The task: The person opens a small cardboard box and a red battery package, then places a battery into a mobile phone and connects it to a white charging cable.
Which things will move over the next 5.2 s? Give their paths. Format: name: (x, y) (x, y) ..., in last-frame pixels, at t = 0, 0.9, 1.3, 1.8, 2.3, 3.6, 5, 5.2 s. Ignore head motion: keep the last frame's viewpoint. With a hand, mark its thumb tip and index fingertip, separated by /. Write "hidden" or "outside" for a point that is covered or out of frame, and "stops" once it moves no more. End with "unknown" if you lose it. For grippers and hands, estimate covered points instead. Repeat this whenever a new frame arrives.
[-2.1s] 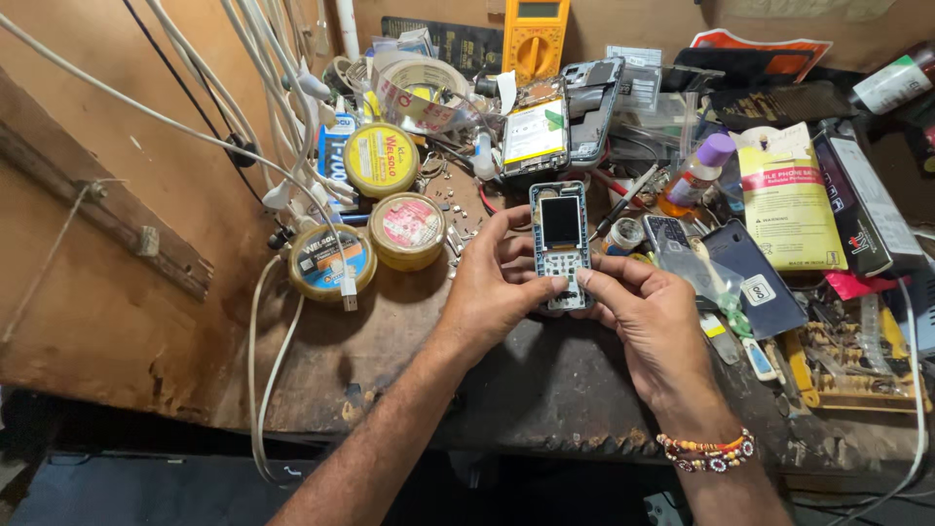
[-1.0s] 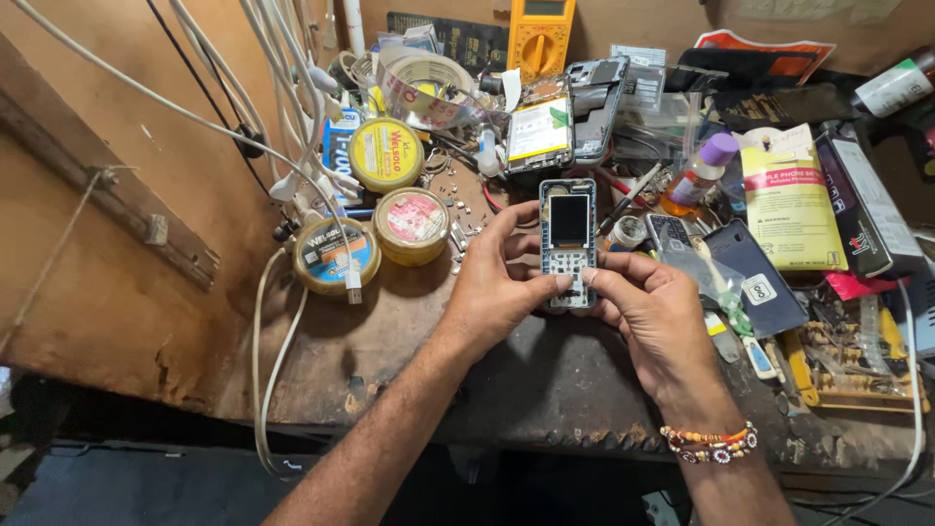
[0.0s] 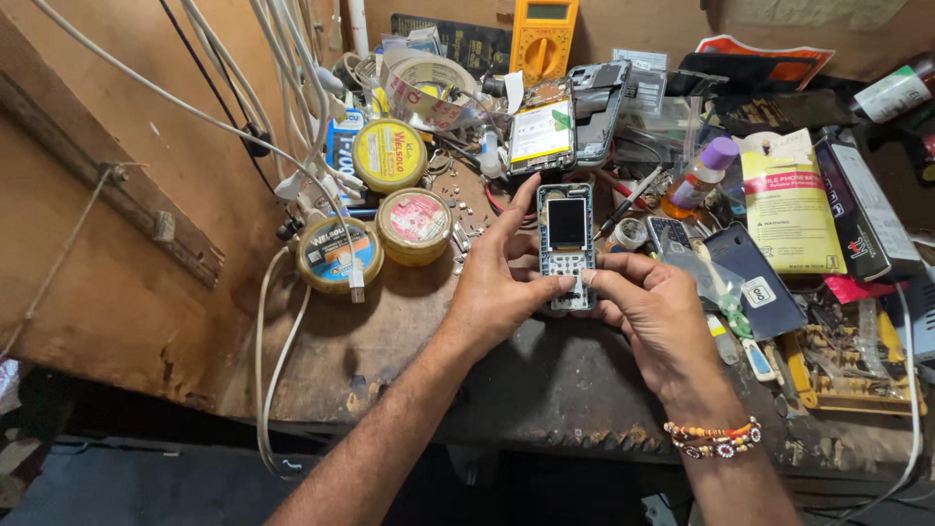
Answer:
left hand: (570, 283)/(537, 174) (567, 280)/(537, 186) (565, 280)/(536, 189) (563, 279)/(533, 190) (563, 272)/(530, 185) (558, 257)/(531, 177) (565, 276)/(547, 183) (566, 275)/(546, 184)

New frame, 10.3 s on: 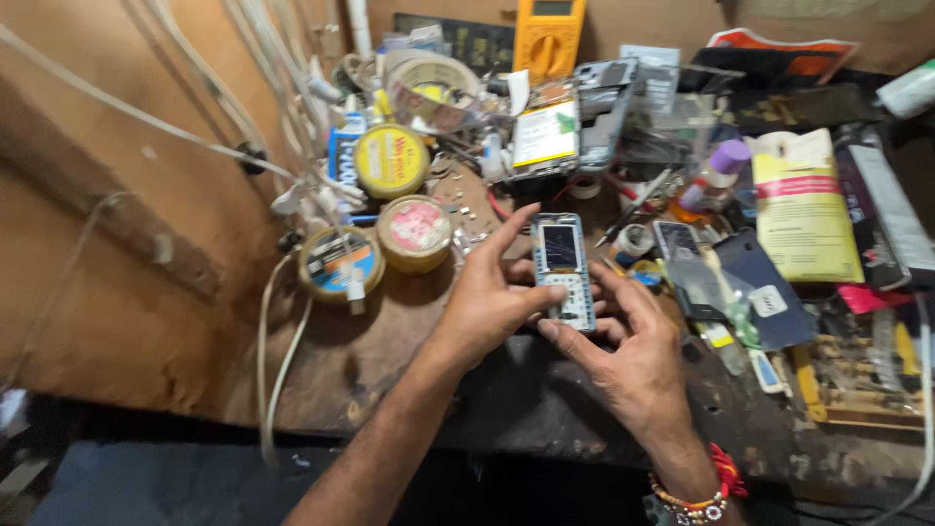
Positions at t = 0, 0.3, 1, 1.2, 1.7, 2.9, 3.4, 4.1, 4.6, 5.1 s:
small keypad phone without front cover: (562, 272) (562, 277) (569, 285) (567, 287) (569, 287) (542, 244) (541, 251) (536, 247) (542, 246) (546, 249)
red phone battery: hidden hidden hidden hidden hidden (547, 254) (544, 257) (546, 266) (567, 258) (554, 267)
left hand: (561, 294)/(537, 206) (557, 287)/(536, 210) (529, 247)/(518, 210) (529, 247)/(529, 227) (525, 244)/(526, 223) (521, 230)/(547, 202) (513, 225)/(548, 216) (509, 225)/(545, 225) (510, 224)/(545, 218) (517, 225)/(557, 224)
right hand: (550, 327)/(584, 263) (544, 325)/(581, 264) (547, 322)/(587, 284) (547, 324)/(589, 285) (547, 321)/(589, 285) (543, 306)/(551, 266) (569, 223)/(565, 213) (567, 255)/(569, 220) (601, 247)/(603, 216) (573, 252)/(581, 224)

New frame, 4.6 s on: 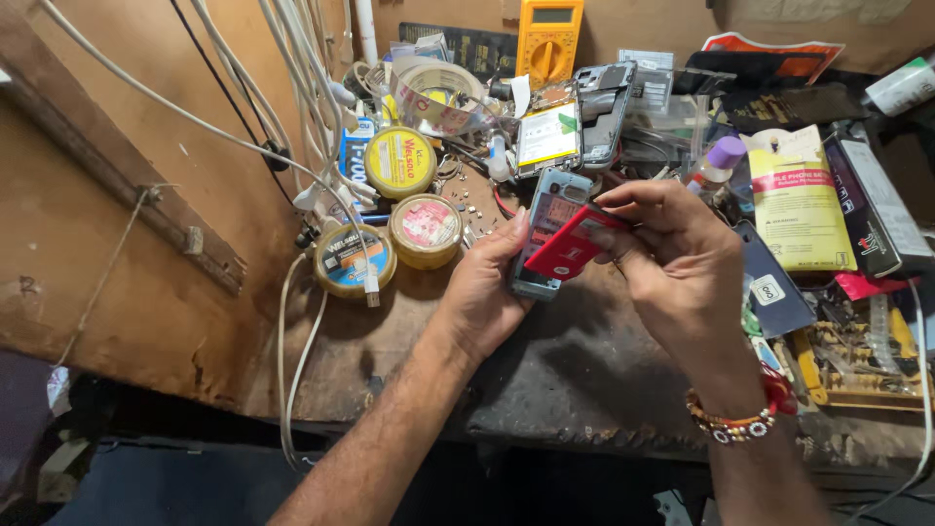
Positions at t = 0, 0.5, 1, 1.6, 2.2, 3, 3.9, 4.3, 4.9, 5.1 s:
small keypad phone without front cover: (549, 234) (553, 236) (548, 237) (549, 232) (571, 263) stops
red phone battery: (574, 243) (561, 252) (553, 245) (549, 237) hidden hidden hidden hidden hidden hidden
white charging cable: (297, 376) (297, 376) (297, 376) (297, 376) (297, 376) (297, 376) (330, 403) (426, 451) (468, 440) (464, 441)
beige charging cable: (280, 339) (280, 339) (280, 339) (280, 339) (280, 339) (279, 316) (331, 411) (275, 403) (344, 441) (350, 450)
left hand: (517, 214)/(551, 208) (524, 214)/(562, 213) (521, 217)/(552, 212) (530, 221)/(557, 205) (580, 264)/(535, 208) (309, 357)/(296, 336) (335, 441)/(283, 433) (273, 437)/(262, 409) (340, 462)/(323, 439) (350, 469)/(328, 452)
right hand: (607, 231)/(608, 201) (579, 238)/(586, 210) (565, 240)/(576, 197) (529, 265)/(569, 195) (590, 283)/(580, 268) (419, 367)/(422, 359) (342, 359)/(336, 343) (471, 365)/(441, 311) (518, 309)/(488, 296) (518, 310)/(488, 300)

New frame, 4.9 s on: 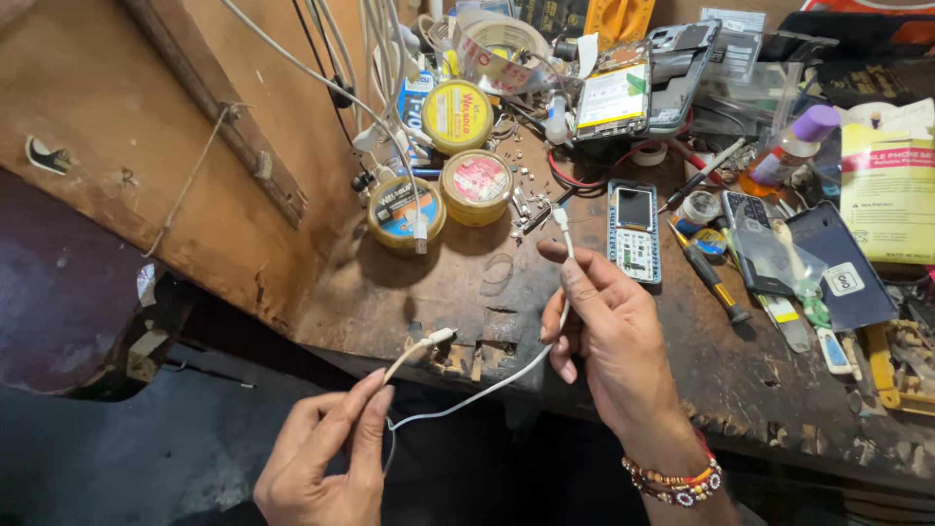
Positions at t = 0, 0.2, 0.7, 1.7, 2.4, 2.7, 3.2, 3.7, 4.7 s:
small keypad phone without front cover: (633, 232) (633, 232) (633, 232) (633, 232) (650, 227) (640, 232) (631, 220) (632, 220) (628, 211)
white charging cable: (516, 376) (514, 378) (515, 381) (632, 384) (626, 407) (618, 420) (642, 432) (636, 431) (626, 424)
beige charging cable: (387, 377) (392, 386) (419, 397) (456, 355) stops
left hand: (383, 394)/(369, 370) (391, 403)/(372, 384) (428, 396)/(413, 385) (529, 315)/(510, 270) (665, 258)/(625, 222) (645, 255)/(641, 246) (654, 235)/(611, 174) (651, 229)/(592, 183) (646, 226)/(583, 168)
right hand: (571, 268)/(540, 255) (571, 270)/(540, 258) (574, 276)/(541, 266) (741, 262)/(718, 264) (715, 267)/(711, 261) (721, 272)/(715, 262) (697, 283)/(700, 266) (682, 284)/(689, 268) (666, 280)/(672, 269)

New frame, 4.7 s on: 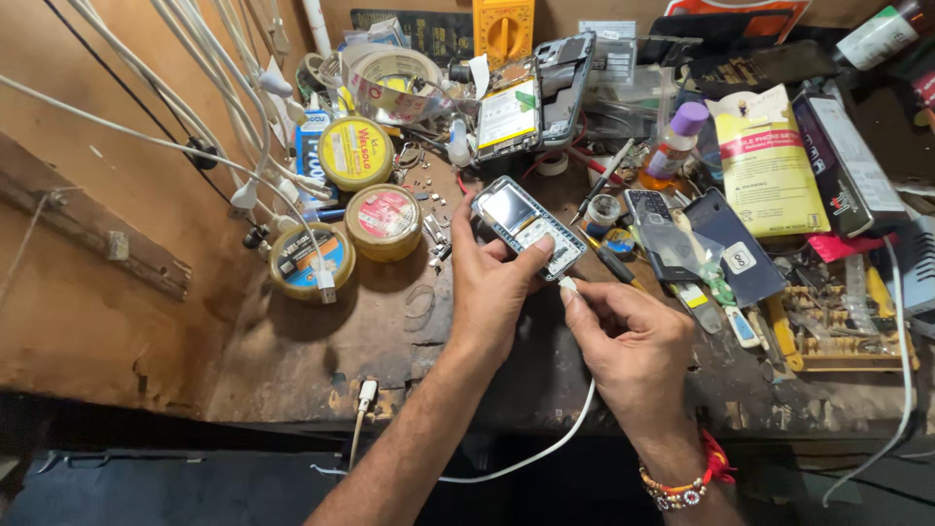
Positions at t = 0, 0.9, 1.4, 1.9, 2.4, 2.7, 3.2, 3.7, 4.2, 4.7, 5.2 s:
small keypad phone without front cover: (529, 228) (531, 227) (528, 227) (525, 229) (528, 227) (535, 228) (532, 223) (547, 236) stops
left hand: (546, 242)/(481, 192) (548, 241)/(478, 188) (551, 246)/(486, 197) (546, 241)/(486, 196) (551, 242)/(487, 195) (558, 248)/(487, 188) (556, 252)/(473, 176) (563, 268)/(505, 172) stops
right hand: (571, 293)/(575, 280) (569, 289)/(575, 278) (571, 286)/(579, 271) (573, 283)/(575, 271) (571, 281)/(574, 271) (576, 284)/(580, 273) (578, 282)/(582, 270) (580, 271)/(574, 253) stops

